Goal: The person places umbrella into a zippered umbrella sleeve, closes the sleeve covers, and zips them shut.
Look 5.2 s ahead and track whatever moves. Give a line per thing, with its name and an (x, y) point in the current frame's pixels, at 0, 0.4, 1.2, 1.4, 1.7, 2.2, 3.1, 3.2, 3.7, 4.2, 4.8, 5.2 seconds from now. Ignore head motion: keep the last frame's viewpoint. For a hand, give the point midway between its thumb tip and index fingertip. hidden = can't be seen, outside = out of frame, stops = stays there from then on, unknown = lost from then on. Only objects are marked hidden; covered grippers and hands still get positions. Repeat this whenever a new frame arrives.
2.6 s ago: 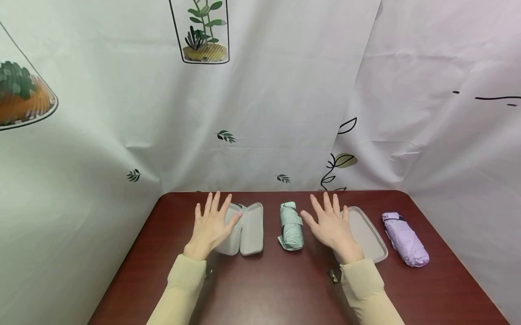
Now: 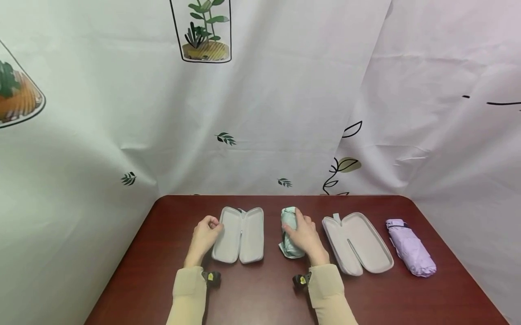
mint green folded umbrella: (291, 232) (291, 231) (291, 231) (291, 231) (289, 230) (277, 228) (253, 226) (252, 226) (249, 228) (251, 231) (256, 234) (256, 235)
right hand: (288, 219) (288, 220) (287, 225) (288, 225) (286, 224) (274, 221) (250, 219) (249, 219) (246, 219) (247, 223) stops

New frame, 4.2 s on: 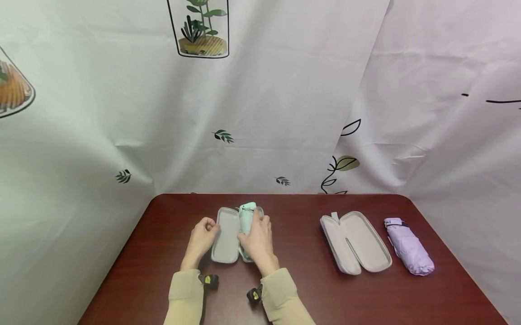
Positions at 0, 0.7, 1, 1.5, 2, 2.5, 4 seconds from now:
right hand: (245, 222) (248, 225) (247, 225) (248, 226) (248, 225) (259, 216) (266, 231)

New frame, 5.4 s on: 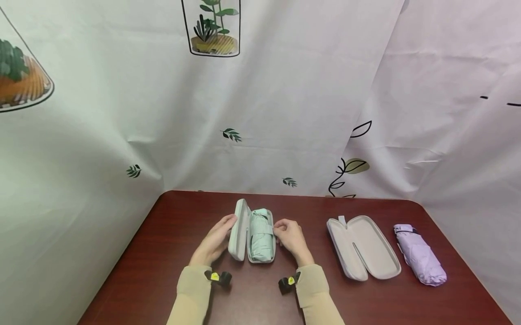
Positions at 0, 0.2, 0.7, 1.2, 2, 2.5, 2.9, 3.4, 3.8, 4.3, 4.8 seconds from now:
mint green zippered umbrella case: (251, 233) (251, 233) (254, 233) (257, 233) (261, 234) stops
left hand: (231, 218) (234, 216) (240, 217) (245, 219) (253, 228) stops
right hand: (270, 231) (270, 231) (270, 231) (270, 231) (271, 232) (272, 229) (272, 229) (271, 228) (271, 229) (257, 226) (252, 230)

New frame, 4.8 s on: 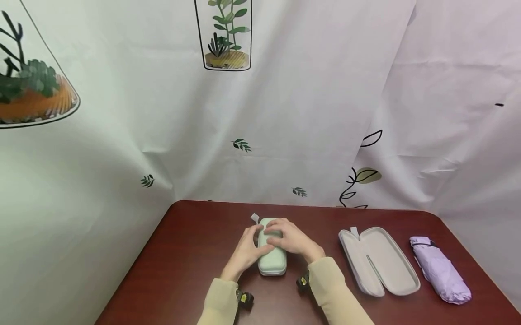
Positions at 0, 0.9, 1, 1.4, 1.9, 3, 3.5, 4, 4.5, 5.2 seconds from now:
left hand: (264, 238) (251, 249) (251, 251) (251, 256) (250, 258) (240, 265) (240, 271) (240, 266) (240, 257) (243, 258)
right hand: (262, 239) (262, 242) (262, 243) (262, 242) (262, 240) (263, 238) (263, 238) (263, 255) (263, 250) (262, 248)

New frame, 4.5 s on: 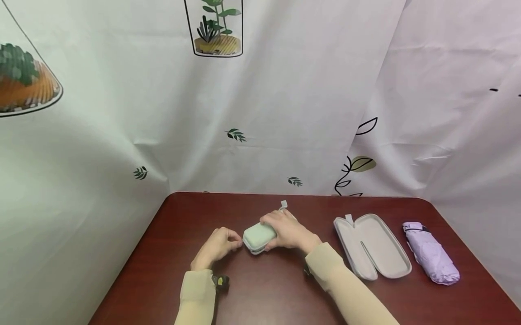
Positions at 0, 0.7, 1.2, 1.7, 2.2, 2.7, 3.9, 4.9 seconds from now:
left hand: (236, 248) (240, 249) (242, 250) (240, 251) (242, 254) (244, 252) (238, 239) (249, 244)
right hand: (259, 240) (258, 239) (258, 239) (258, 238) (255, 235) (257, 234) (272, 238) (265, 238)

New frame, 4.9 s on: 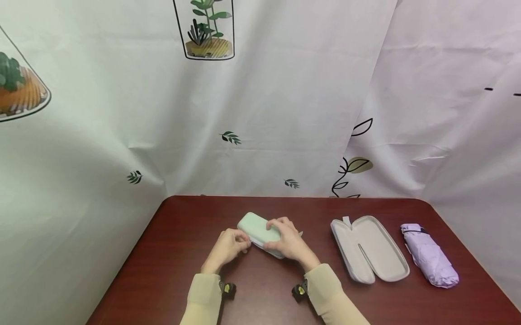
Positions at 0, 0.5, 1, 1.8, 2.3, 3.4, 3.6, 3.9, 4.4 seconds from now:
mint green zippered umbrella case: (265, 236) (261, 239) (261, 245) (261, 245) (255, 249) (249, 246) stops
left hand: (245, 248) (243, 248) (241, 252) (241, 246) (241, 244) (224, 247) (221, 247) (215, 251) (213, 258)
right hand: (261, 241) (257, 245) (254, 250) (264, 250) (257, 257) (254, 248) stops

